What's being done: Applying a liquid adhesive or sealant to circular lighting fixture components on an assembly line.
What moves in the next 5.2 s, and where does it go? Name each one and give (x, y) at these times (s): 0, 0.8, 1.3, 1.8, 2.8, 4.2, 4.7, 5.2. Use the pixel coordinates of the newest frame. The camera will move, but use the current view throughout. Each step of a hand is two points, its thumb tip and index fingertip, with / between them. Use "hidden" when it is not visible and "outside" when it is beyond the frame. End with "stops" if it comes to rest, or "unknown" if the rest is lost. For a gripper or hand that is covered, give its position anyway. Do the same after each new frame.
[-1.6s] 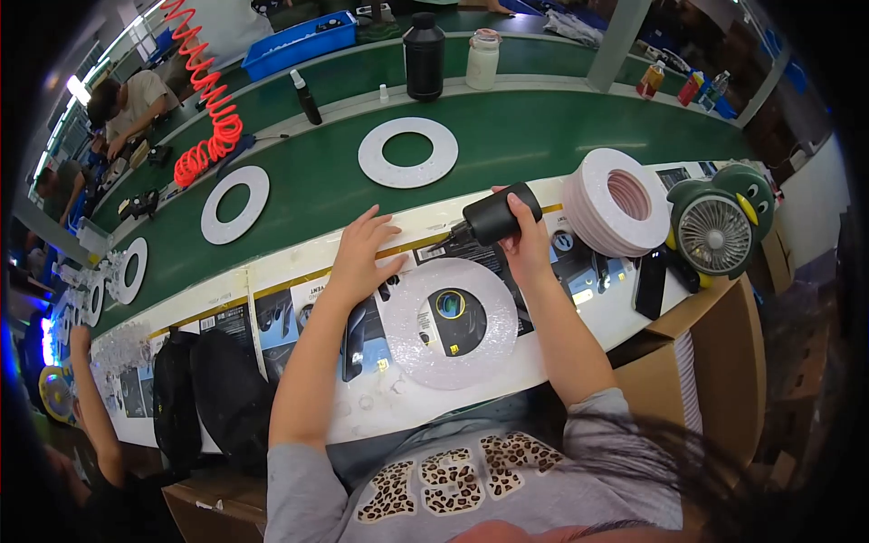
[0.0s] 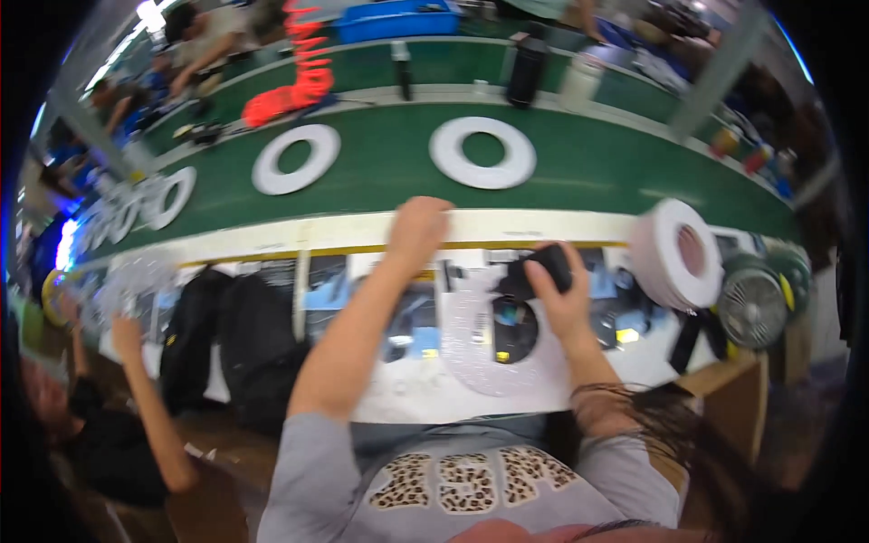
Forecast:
black glue squeeze bottle: (538, 271) (538, 275) (550, 266) (530, 270) hidden (504, 294) (507, 291) (517, 289)
right hand: (528, 268)/(536, 251) (534, 270)/(540, 256) (556, 254)/(556, 243) (531, 265)/(535, 248) unknown

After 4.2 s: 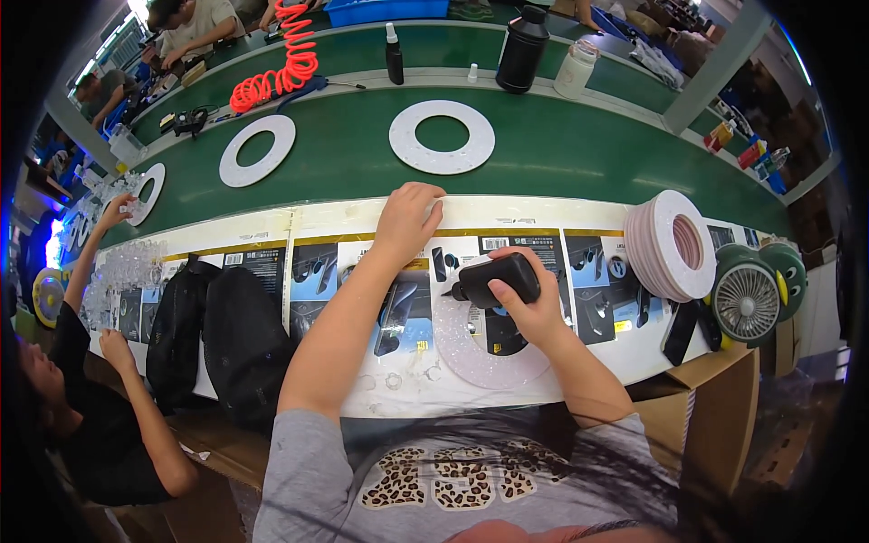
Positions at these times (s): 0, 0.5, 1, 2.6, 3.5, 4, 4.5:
black glue squeeze bottle: (496, 281) (499, 278) (509, 276) (511, 283) (522, 276) (517, 264) (548, 245)
right hand: (490, 286)/(494, 259) (495, 280)/(499, 255) (506, 277)/(511, 251) (505, 284)/(505, 262) (518, 273)/(520, 250) (539, 244)/(523, 228) (578, 214)/(561, 217)

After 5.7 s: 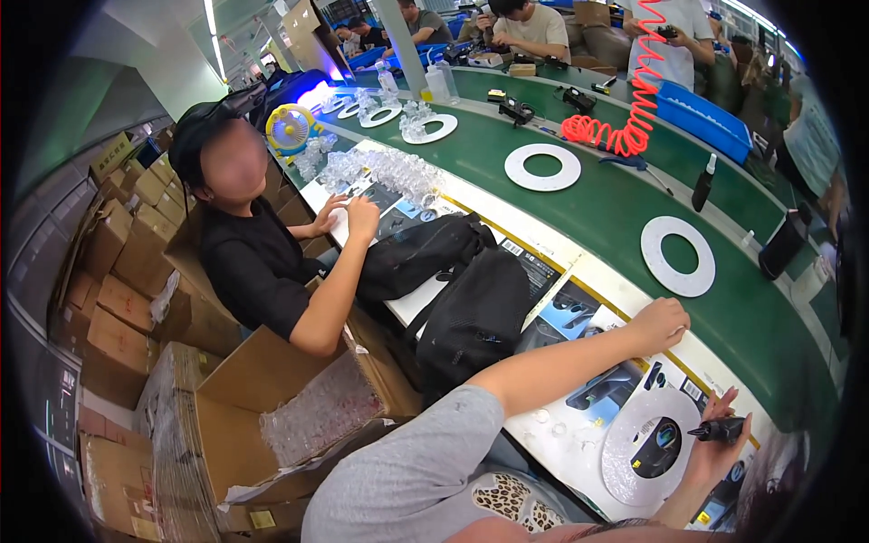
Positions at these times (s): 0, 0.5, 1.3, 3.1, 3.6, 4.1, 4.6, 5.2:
black glue squeeze bottle: (721, 430) (718, 429) (693, 445) (670, 441) (671, 440) (681, 445) (668, 453) (667, 451)
right hand: (746, 413)/(734, 413) (744, 416)/(737, 416) (719, 456)/(730, 424) (667, 436)/(692, 429) (671, 435)/(694, 428) (737, 451)/(706, 432) (711, 446)/(679, 448) (710, 444)/(677, 448)

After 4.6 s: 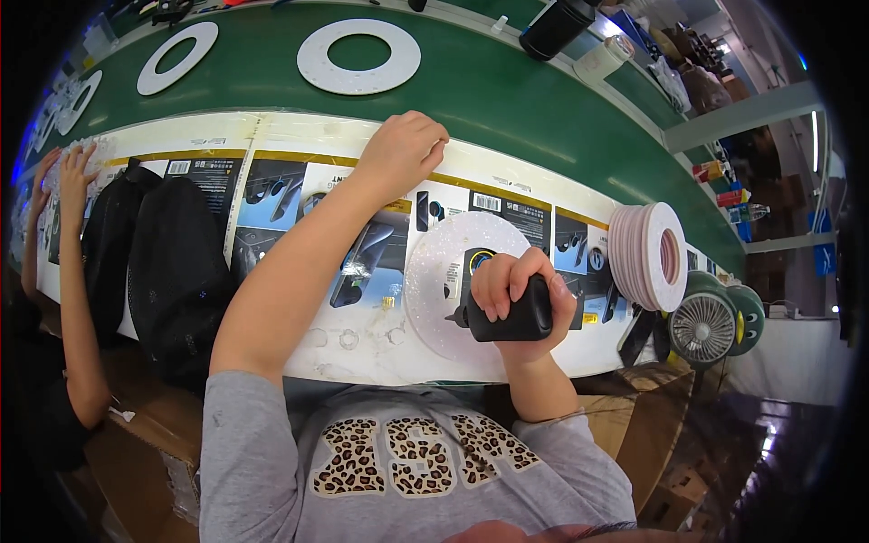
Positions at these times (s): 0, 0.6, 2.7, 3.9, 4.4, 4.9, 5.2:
black glue squeeze bottle: (508, 311) (504, 309) (488, 316) (550, 337) (540, 341) (547, 342) (555, 344)
right hand: (567, 280)/(519, 297) (565, 280)/(515, 298) (562, 290)/(513, 305) (616, 315)/(573, 326) (600, 320)/(560, 330) (606, 319)/(569, 329) (608, 326)/(573, 333)

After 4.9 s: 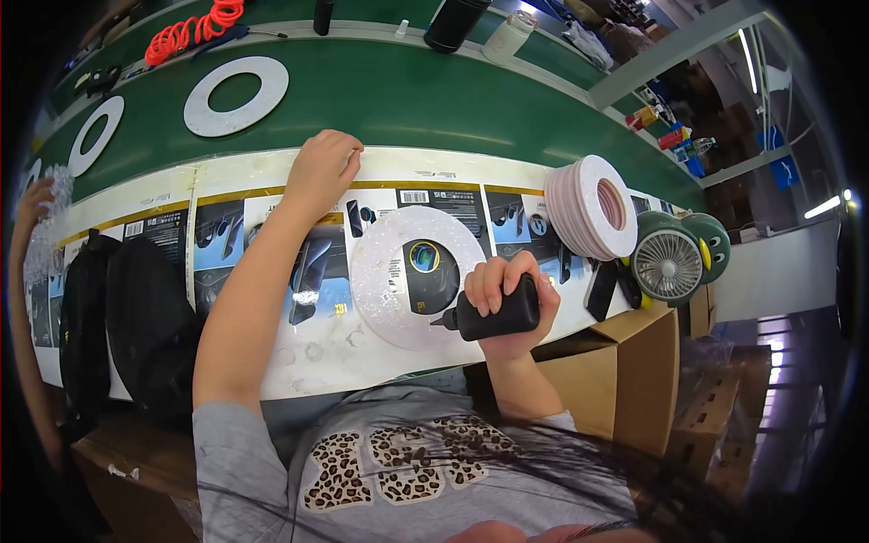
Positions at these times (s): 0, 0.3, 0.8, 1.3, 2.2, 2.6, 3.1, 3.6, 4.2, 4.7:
black glue squeeze bottle: (494, 310) (504, 311) (502, 310) (514, 325) (505, 336) (485, 340) (490, 331) (503, 281) (503, 169) (503, 164)
left hand: (355, 154)/(357, 150) (353, 155)/(355, 149) (354, 156)/(356, 149) (356, 155)/(356, 150) (352, 155)/(354, 149) (354, 153)/(354, 150) (354, 153)/(354, 149) (350, 155)/(351, 150) (428, 274)/(439, 225) (410, 341)/(448, 312)
right hand: (547, 273)/(513, 292) (553, 280)/(520, 296) (550, 283)/(516, 296) (569, 298)/(530, 310) (549, 307)/(515, 324) (533, 314)/(492, 329) (533, 296)/(500, 316) (549, 248)/(524, 254) (539, 164)/(523, 161) (528, 171)/(516, 163)

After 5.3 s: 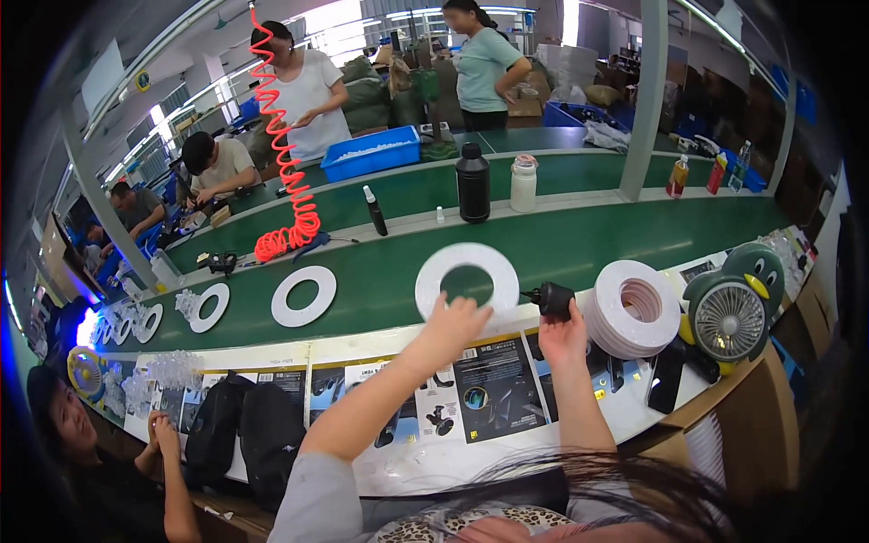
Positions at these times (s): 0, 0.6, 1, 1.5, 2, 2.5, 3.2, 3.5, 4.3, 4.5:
black glue squeeze bottle: (543, 305) (541, 306) (542, 306) (536, 302) (532, 303) (541, 304) (554, 307) (528, 322) (470, 364) (471, 367)
white ring plate: (467, 285) (450, 266) stops
white ring plate: (639, 303) (639, 303) (639, 303) (637, 300) (652, 274) (523, 270) (481, 408) (457, 408) (450, 407) (450, 407)
left hand: (464, 339)/(486, 313) (521, 380)/(530, 366) (634, 366)/(658, 309) (625, 346)/(631, 321) (630, 332)/(636, 307) (521, 365)/(520, 333) (460, 449)/(468, 435) (439, 413)/(441, 390) (415, 383)/(420, 370) (413, 384)/(420, 372)

